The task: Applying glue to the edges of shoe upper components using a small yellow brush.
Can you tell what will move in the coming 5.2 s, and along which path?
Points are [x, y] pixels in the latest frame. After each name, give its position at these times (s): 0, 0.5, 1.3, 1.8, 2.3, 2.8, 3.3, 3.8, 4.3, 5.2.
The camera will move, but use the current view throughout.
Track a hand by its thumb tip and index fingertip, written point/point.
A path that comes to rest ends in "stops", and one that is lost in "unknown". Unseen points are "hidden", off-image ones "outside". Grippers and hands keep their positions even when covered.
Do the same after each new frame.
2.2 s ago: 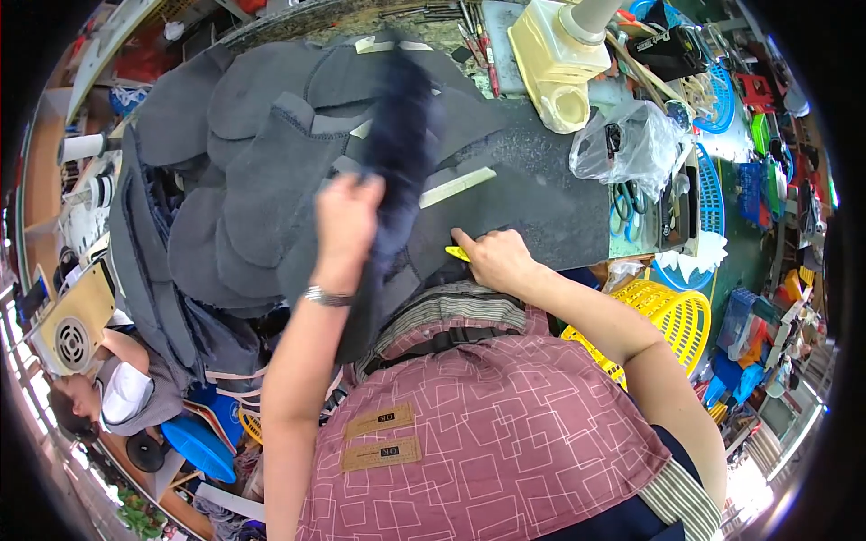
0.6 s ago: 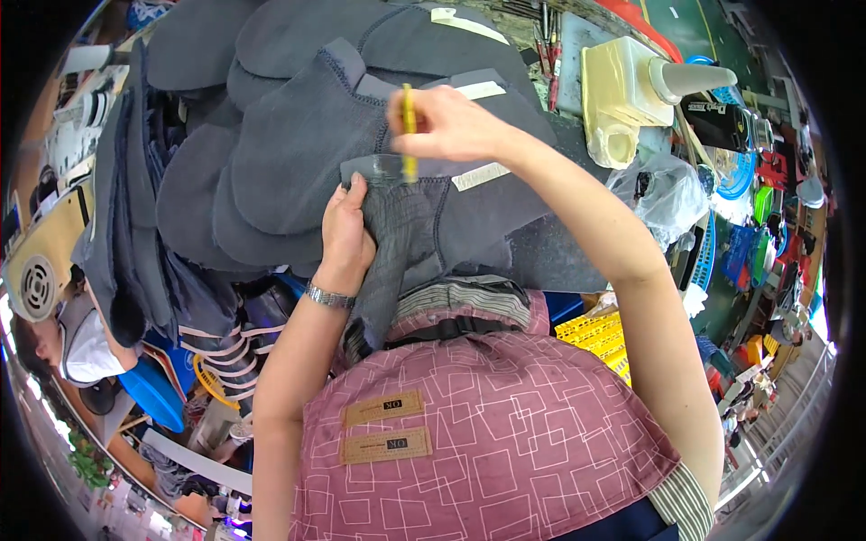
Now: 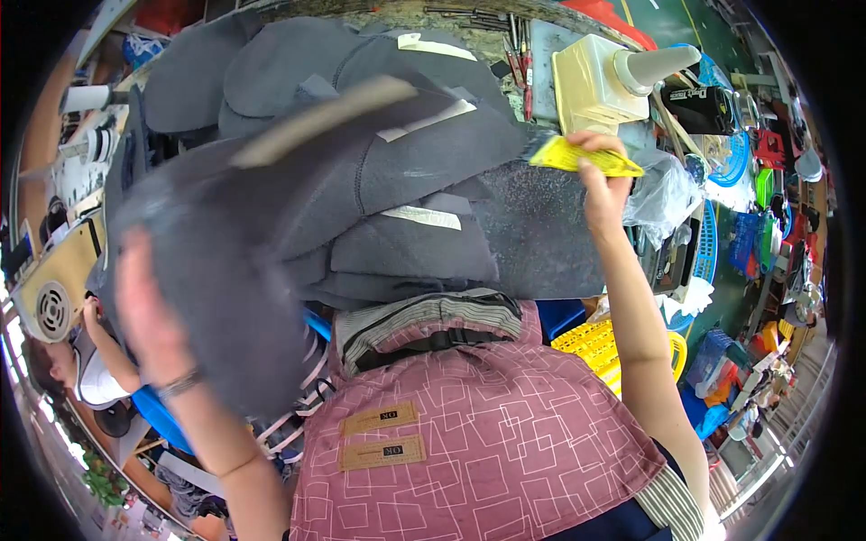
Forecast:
small yellow glue brush: [579, 157] [634, 170] [541, 173] [433, 209] [404, 118] [489, 165] [440, 267] [473, 230] [422, 225] [435, 250]
dark grey shoe upper: [250, 216] [122, 258] [122, 258] [122, 258] [122, 258] [122, 258] [122, 258] hidden hidden hidden
dark grey shoe upper: [372, 173] [372, 173] [367, 199] [360, 208] [377, 211] [375, 212] [351, 149] [78, 280] [116, 275] [116, 275]
dark grey shoe upper: [345, 250] [345, 250] [345, 250] [345, 250] [345, 250] [345, 250] [345, 250] [345, 250] [331, 248] [341, 275]
left hand: [142, 251]/[164, 242] [76, 293]/[60, 286] [405, 231]/[415, 205] [374, 113]/[358, 99] [338, 116]/[350, 123] [327, 110]/[328, 106] [320, 158]/[320, 153] [92, 274]/[70, 252] [350, 196]/[338, 168] [352, 200]/[335, 208]
right hand: [573, 161]/[579, 145] [636, 175]/[633, 168] [604, 149]/[561, 157] [456, 167]/[438, 201] [389, 128]/[400, 116] [455, 186]/[462, 173] [453, 281]/[422, 253] [462, 248]/[456, 220] [406, 205]/[395, 210] [425, 224]/[410, 232]

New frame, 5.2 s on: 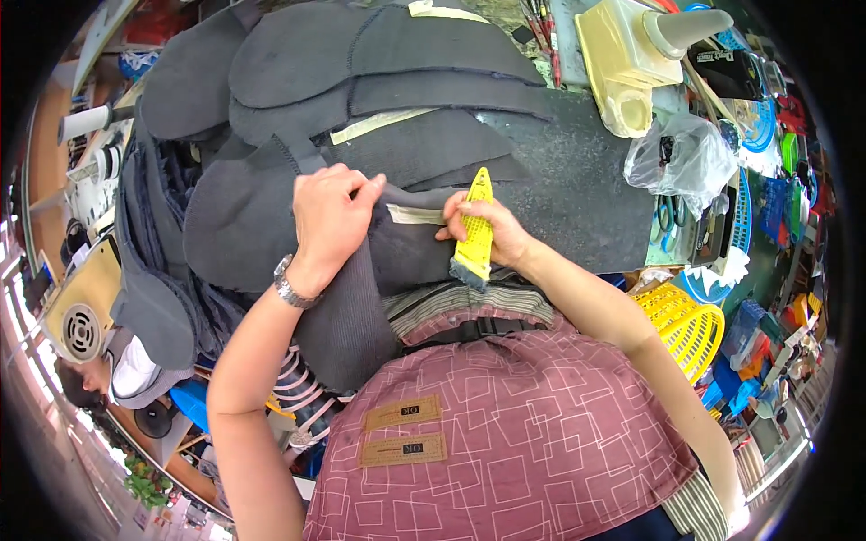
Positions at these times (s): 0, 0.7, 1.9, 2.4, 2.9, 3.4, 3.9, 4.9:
small yellow glue brush: [475, 230] [431, 221] [437, 225] [440, 193] [424, 93] [335, 96] [415, 102] [619, 151]
dark grey shoe upper: [379, 264] [376, 260] [362, 282] [353, 256] [344, 200] [349, 190] [361, 189] [143, 301]
dark grey shoe upper: [257, 216] [257, 216] [257, 216] [257, 216] [257, 216] [257, 216] [257, 216] [340, 234]
left hand: [384, 184]/[366, 193] [390, 182]/[374, 188] [374, 184]/[377, 210] [336, 160]/[349, 188] [299, 173]/[307, 145] [301, 174]/[312, 140] [295, 174]/[309, 141] [350, 277]/[382, 246]
right hand: [463, 203]/[448, 212] [397, 196]/[394, 193] [394, 231]/[409, 231] [400, 197]/[412, 195] [422, 65]/[410, 55] [334, 86]/[331, 75] [394, 125]/[401, 96] [630, 143]/[625, 135]

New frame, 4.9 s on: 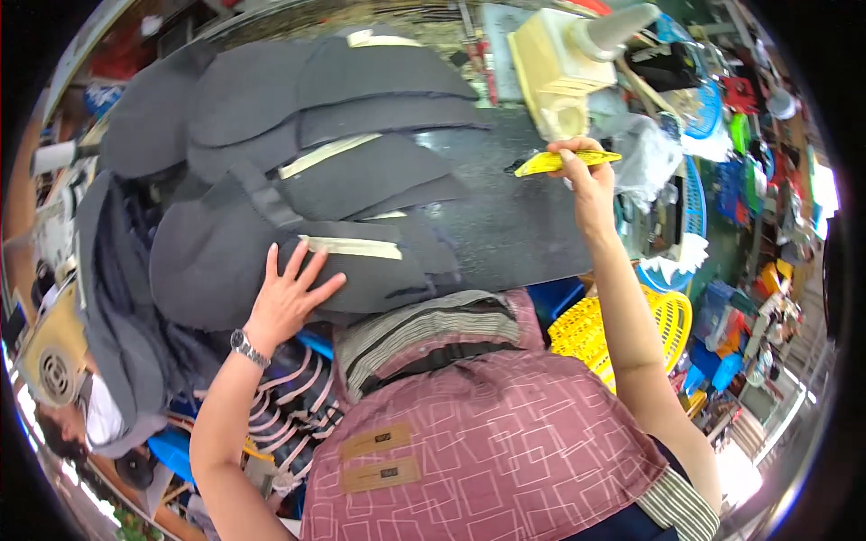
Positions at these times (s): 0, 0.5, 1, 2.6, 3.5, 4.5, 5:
small yellow glue brush: [562, 161] [599, 122] [439, 155] [492, 246] [401, 164] [559, 150] [527, 171]
dark grey shoe upper: [298, 264] [376, 243] [380, 244] [71, 352] [125, 338] stops
dark grey shoe upper: hidden hidden hidden [395, 256] [397, 245] [415, 257] [277, 224]
left hand: [311, 307]/[339, 274] [439, 286]/[453, 252] [301, 174]/[313, 183] unknown
right hand: [571, 151]/[567, 145] [612, 124]/[605, 128] [446, 150]/[435, 136] [489, 265]/[477, 240] [382, 175]/[394, 158] [529, 161]/[532, 146] [507, 177]/[500, 171]

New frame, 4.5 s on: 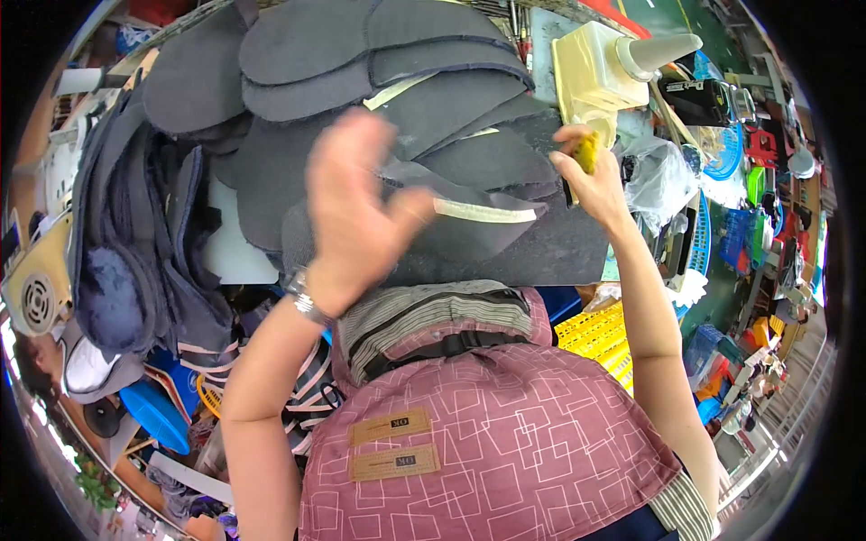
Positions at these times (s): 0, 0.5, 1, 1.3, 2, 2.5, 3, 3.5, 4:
small yellow glue brush: [586, 153] [550, 171] [494, 151] [438, 146] [611, 185] [639, 147] [490, 132] [440, 137] [432, 138]
dark grey shoe upper: [433, 230] [284, 186] [45, 260] [88, 224] stops
dark grey shoe upper: [368, 24] [368, 24] [368, 24] [368, 24] [370, 134] [372, 207] [367, 220] [382, 223] [376, 228]
dark grey shoe upper: [371, 68] [371, 68] [371, 68] [371, 68] [381, 217] [365, 262] stops
left hand: [432, 187]/[388, 128] [260, 198]/[246, 182] [63, 291]/[32, 288] [335, 105]/[376, 53] [266, 255]/[287, 204] [330, 147]/[308, 103] [356, 144]/[337, 121] [317, 166]/[331, 167] [309, 163]/[325, 163]
right hand: [556, 158]/[560, 145] [529, 173]/[523, 168] [481, 169]/[483, 137] [448, 165]/[439, 122] [590, 183]/[593, 163] [647, 146]/[639, 149] [547, 85]/[495, 112] [452, 118]/[440, 128] [414, 149]/[426, 137]

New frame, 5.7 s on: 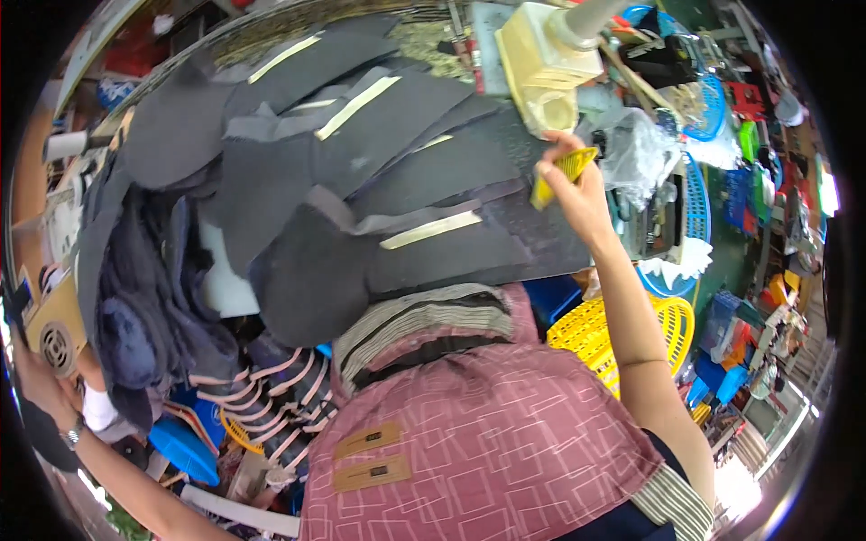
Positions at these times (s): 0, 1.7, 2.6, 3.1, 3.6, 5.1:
small yellow glue brush: [563, 176] [481, 174] [448, 205] [459, 205] [528, 167] [335, 182]
dark grey shoe upper: [368, 268] [326, 247] [90, 296] stops
dark grey shoe upper: [314, 160] [314, 160] [312, 183] [312, 135] [345, 229] [379, 256]
right hand: [540, 170]/[543, 143] [463, 188]/[464, 172] [431, 214]/[418, 182] [436, 205]/[416, 184] [512, 157]/[506, 145] [324, 187]/[343, 169]

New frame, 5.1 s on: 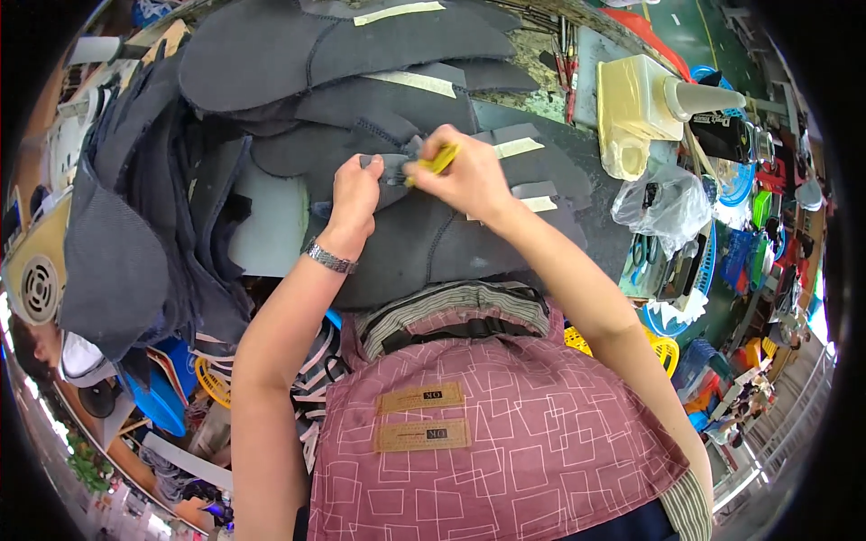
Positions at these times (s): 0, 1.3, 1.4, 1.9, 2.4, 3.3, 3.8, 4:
small yellow glue brush: [432, 165] [524, 259] [527, 261] [572, 187] [466, 156] [519, 195] [567, 175] [574, 193]
dark grey shoe upper: [433, 243] [180, 171] [29, 278] [123, 273] [123, 273] [123, 273] [123, 273] hidden
dark grey shoe upper: [534, 223] [534, 223] [534, 223] [534, 223] [469, 247] [465, 238] [475, 244] [377, 139]
right hand: [418, 167]/[443, 154] [509, 267]/[504, 231] [507, 269]/[500, 238] [566, 183]/[562, 164] [446, 165]/[473, 154] [501, 212]/[520, 190] [556, 181]/[536, 169] [557, 192]/[546, 174]

